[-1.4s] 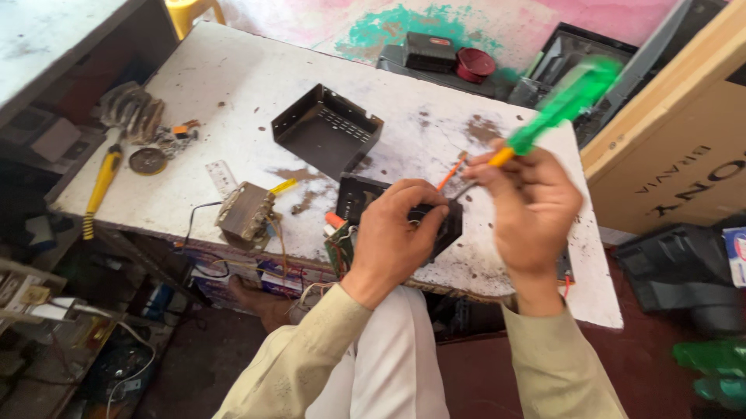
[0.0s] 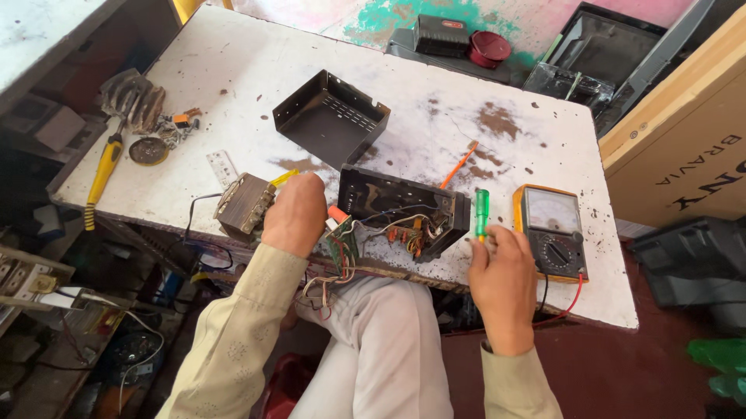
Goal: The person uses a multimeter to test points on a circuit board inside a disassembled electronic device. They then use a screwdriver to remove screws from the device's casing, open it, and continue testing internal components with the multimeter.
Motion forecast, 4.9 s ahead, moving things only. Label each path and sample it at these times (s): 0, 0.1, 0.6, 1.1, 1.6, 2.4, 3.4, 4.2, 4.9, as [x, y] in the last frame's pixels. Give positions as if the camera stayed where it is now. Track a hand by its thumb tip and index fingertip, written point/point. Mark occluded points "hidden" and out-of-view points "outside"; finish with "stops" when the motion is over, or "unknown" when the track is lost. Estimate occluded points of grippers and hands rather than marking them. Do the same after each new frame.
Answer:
green-handled screwdriver: [481, 223] [461, 222] stops
black device chassis with circuit boards: [399, 214] [399, 214] [402, 202] [405, 206] [394, 227] [377, 239] [377, 238] [392, 241] [384, 244]
black front panel: [450, 226] [450, 226] [454, 217] [462, 230] [465, 249] [431, 283] [423, 303] [404, 317] [397, 316]
left hand: [315, 199]/[316, 197] [311, 197]/[314, 195] [347, 157]/[359, 153] [353, 157]/[356, 140] [354, 178]/[356, 168] [353, 179]/[354, 171] [341, 267]/[351, 288] [347, 308]/[345, 292] [350, 329]/[343, 292]
right hand: [476, 246]/[485, 230] [469, 254]/[472, 217] [432, 245]/[436, 220] [449, 246]/[451, 229] [456, 259]/[446, 247] [436, 293]/[436, 273] [421, 318]/[430, 296] [396, 333]/[397, 322] [503, 352]/[501, 350]

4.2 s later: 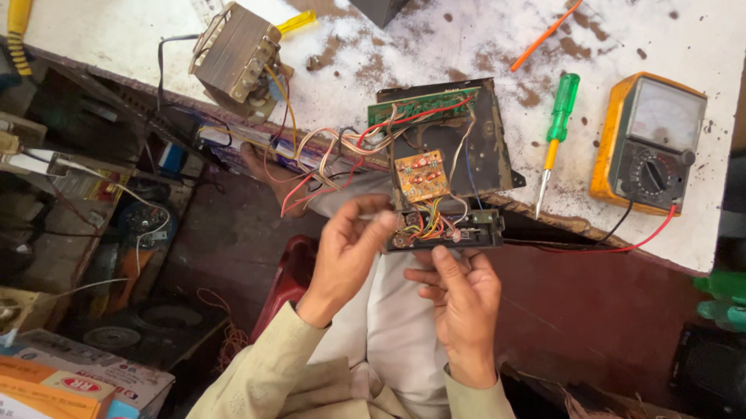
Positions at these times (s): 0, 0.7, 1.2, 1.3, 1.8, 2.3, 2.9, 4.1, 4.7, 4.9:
left hand: [390, 219]/[387, 199] [395, 245]/[388, 201] outside outside [562, 323]/[578, 321] [398, 253]/[382, 218] [398, 244]/[391, 202] [403, 215]/[392, 189] [393, 195]/[380, 188] [391, 185]/[378, 179]
right hand: [442, 251]/[442, 238] [554, 281]/[552, 279] [610, 343]/[558, 327] [656, 376]/[595, 326] [533, 323]/[558, 291] [511, 254]/[515, 231] [494, 252]/[512, 232] [487, 236]/[517, 210] [488, 225]/[518, 214] [486, 223]/[512, 214]

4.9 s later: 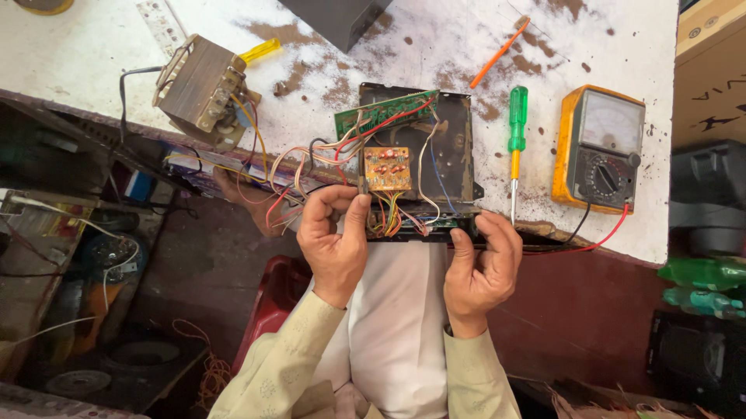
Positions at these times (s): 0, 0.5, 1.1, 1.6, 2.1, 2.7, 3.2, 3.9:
left hand: [364, 197]/[352, 193] [366, 200]/[354, 191] [368, 238]/[349, 202] [371, 243]/[351, 206] [370, 244]/[350, 208] [370, 245]/[351, 206] [364, 243]/[349, 204] [363, 245]/[346, 207]
right hand: [458, 229]/[481, 218] [454, 240]/[476, 226] [458, 246]/[481, 226] [457, 267]/[462, 256] [418, 254]/[426, 241] [416, 262]/[419, 247] [425, 262]/[431, 246] [440, 268]/[449, 256]

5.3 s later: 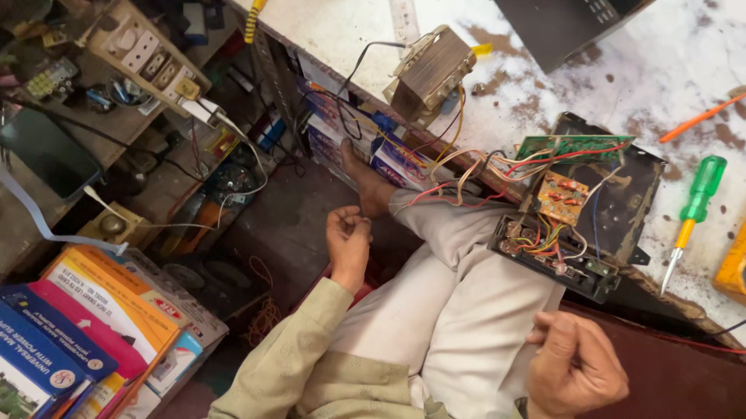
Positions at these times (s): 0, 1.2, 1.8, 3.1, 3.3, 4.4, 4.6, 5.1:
yellow transformer wire: [452, 137] [452, 137] [433, 162] [419, 174] [422, 173] [421, 156] [420, 153] [427, 154]
left hand: [367, 218]/[357, 207] [353, 140]/[351, 131] [346, 167]/[345, 159] [343, 172]/[350, 166] [351, 175]/[357, 167] [355, 178]/[364, 174] [351, 174]/[357, 170] [371, 183]/[380, 174]
right hand: [567, 310]/[547, 311] [361, 231]/[362, 218] [347, 171]/[356, 146] [407, 216]/[403, 211] [421, 204]/[407, 194] [404, 228]/[408, 237] [401, 224]/[403, 235] [373, 227]/[372, 211]

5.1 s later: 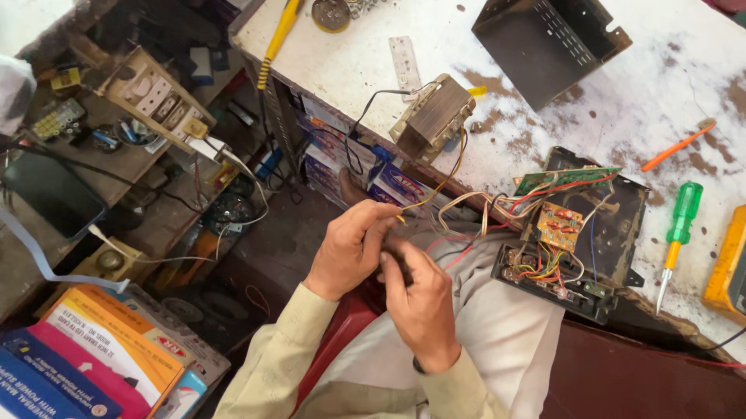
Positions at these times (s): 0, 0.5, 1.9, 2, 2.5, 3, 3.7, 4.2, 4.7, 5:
yellow transformer wire: [438, 191] [439, 184] [443, 184] [446, 183] [483, 199] [491, 196] [496, 208] [446, 218] [524, 225] [524, 225]
left hand: [385, 220]/[394, 211] [381, 205]/[387, 202] [402, 224]/[405, 223] [402, 226]/[405, 226] [389, 241]/[389, 241] [377, 237]/[391, 234] [372, 242]/[386, 238] [329, 225]/[330, 213] [357, 236]/[338, 199] [380, 231]/[372, 199]
right hand: [388, 261]/[387, 246] [392, 274]/[391, 277] [420, 253]/[432, 232] [424, 246]/[427, 225] [407, 247]/[411, 243] [410, 253]/[401, 247] [403, 250]/[393, 253] [654, 369]/[644, 361] [587, 326]/[580, 327] [534, 339]/[536, 335]

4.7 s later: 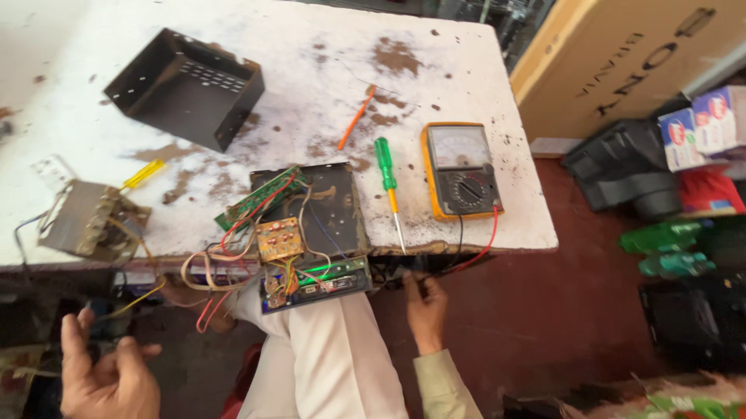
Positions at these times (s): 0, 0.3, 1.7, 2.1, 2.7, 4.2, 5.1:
black multimeter probe: hidden hidden hidden hidden [295, 326] [249, 203] [239, 186]
red multimeter probe: hidden hidden hidden hidden hidden [424, 322] [458, 250]
left hand: [126, 341]/[70, 322] [141, 322]/[107, 299] [218, 297]/[197, 297] [415, 327]/[422, 310] [318, 316]/[308, 305] [267, 196]/[252, 191] [258, 181]/[253, 178]
right hand: [409, 270]/[408, 274] [396, 305]/[400, 301] unknown

